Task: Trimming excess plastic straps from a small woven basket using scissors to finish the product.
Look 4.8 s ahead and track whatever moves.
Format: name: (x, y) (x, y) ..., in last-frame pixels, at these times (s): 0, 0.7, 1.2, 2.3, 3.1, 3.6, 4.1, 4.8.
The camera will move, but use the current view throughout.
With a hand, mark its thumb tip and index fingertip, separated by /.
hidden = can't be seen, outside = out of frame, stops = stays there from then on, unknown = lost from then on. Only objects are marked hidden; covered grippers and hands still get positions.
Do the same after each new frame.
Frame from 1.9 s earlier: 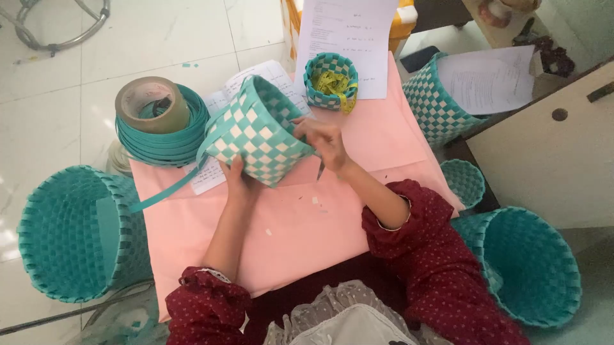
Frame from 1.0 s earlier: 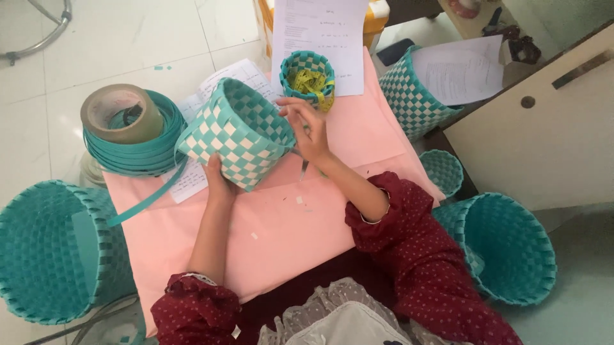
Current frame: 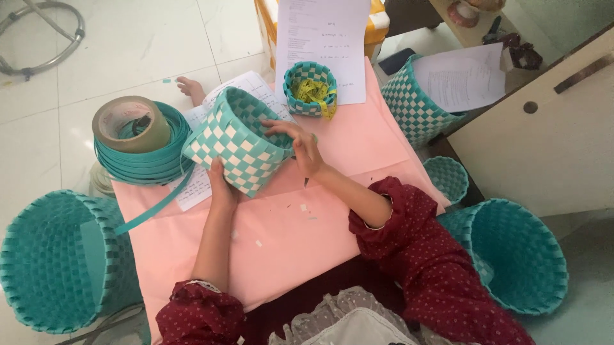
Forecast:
left hand: (213, 157)/(218, 147) (208, 154)/(215, 145) (208, 151)/(217, 144) (214, 145)/(209, 142) (219, 143)/(206, 140) stops

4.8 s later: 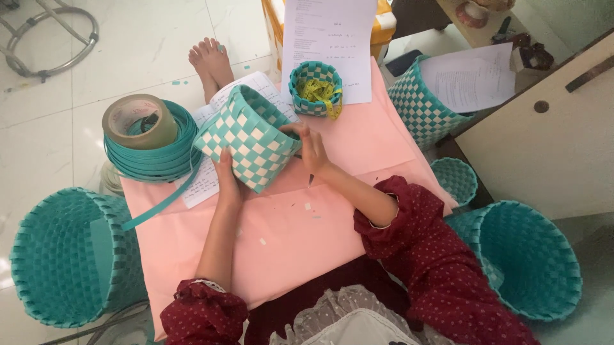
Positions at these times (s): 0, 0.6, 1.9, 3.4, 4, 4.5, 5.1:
left hand: (222, 139)/(212, 135) (224, 139)/(212, 133) (242, 150)/(195, 134) (254, 149)/(205, 131) (253, 147)/(200, 134) (261, 153)/(238, 149) (272, 157)/(256, 144)
right hand: (312, 126)/(279, 129) (311, 124)/(279, 129) (310, 120)/(285, 119) (293, 125)/(299, 147) (290, 124)/(298, 147) (292, 126)/(298, 149) (291, 130)/(299, 153)

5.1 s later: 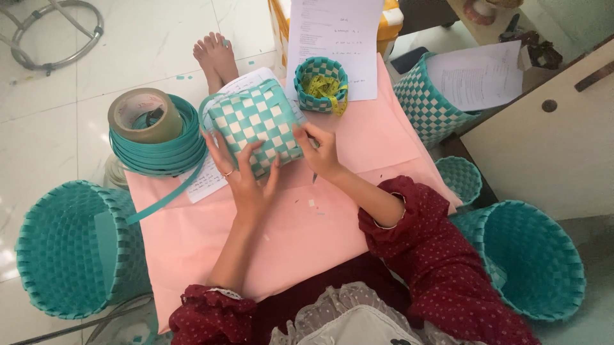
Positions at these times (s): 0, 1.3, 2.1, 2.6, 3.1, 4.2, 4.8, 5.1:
left hand: (276, 153)/(260, 140) (277, 149)/(247, 118) (278, 150)/(248, 119) (283, 154)/(258, 143) (275, 142)/(259, 146) (276, 142)/(253, 142) (272, 141)/(253, 141) (267, 141)/(252, 140)
right hand: (296, 126)/(303, 150) (296, 121)/(298, 122) (292, 123)/(298, 125) (286, 135)/(291, 132) (282, 139)/(287, 136) (282, 137)/(301, 132) (290, 132)/(297, 135) (302, 127)/(300, 133)

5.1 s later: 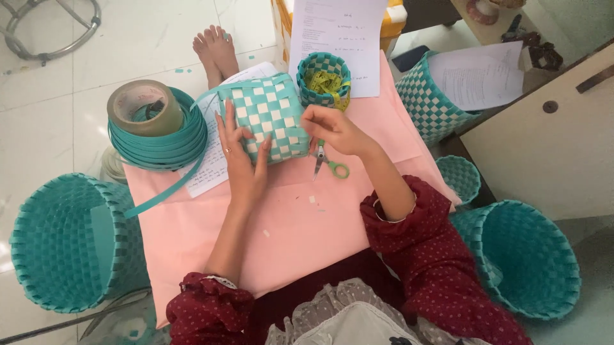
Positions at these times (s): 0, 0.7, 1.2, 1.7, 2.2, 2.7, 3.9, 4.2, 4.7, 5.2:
green-handled scissors: (325, 159) (325, 159) (325, 159) (325, 159) (325, 160) (329, 163) (301, 188) (298, 179) (295, 170) (294, 168)
left hand: (269, 136)/(253, 135) (278, 144)/(264, 138) (279, 134)/(267, 131) (263, 126)/(256, 141) (280, 129)/(276, 145) stops
right hand: (305, 123)/(302, 129) (289, 128)/(304, 122) (289, 132)/(300, 129) (327, 127)/(334, 103) (329, 175)/(323, 142) (345, 179)/(337, 149) (304, 203)/(298, 185) (303, 200)/(299, 183) (297, 189)/(296, 171) (297, 189)/(295, 171)

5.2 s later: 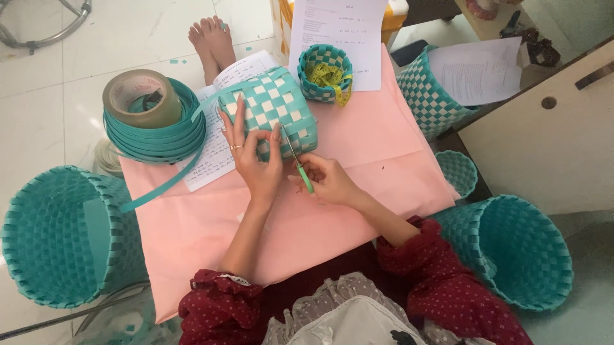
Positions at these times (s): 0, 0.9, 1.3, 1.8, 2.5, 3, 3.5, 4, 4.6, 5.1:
teal and white checkered woven basket: (269, 113) (269, 114) (270, 114) (270, 114) (272, 114) (272, 114) (272, 115) (269, 113) (259, 102) (259, 101)
green-handled scissors: (297, 162) (297, 163) (299, 162) (298, 163) (300, 162) (300, 165) (299, 165) (299, 165) (290, 146) (294, 147)
left hand: (278, 124)/(277, 137) (281, 124)/(278, 138) (284, 125)/(281, 138) (282, 125)/(279, 138) (284, 127)/(283, 139) (284, 129)/(283, 140) (283, 128)/(284, 139) (286, 129)/(279, 138) (265, 111)/(266, 126) (267, 115)/(267, 131)
right hand: (296, 184)/(294, 166) (296, 182)/(293, 165) (294, 182)/(293, 164) (294, 181)/(289, 166) (297, 183)/(293, 170) (297, 185)/(293, 167) (296, 183)/(291, 169) (295, 187)/(291, 168) (287, 165)/(285, 154) (286, 169)/(290, 159)

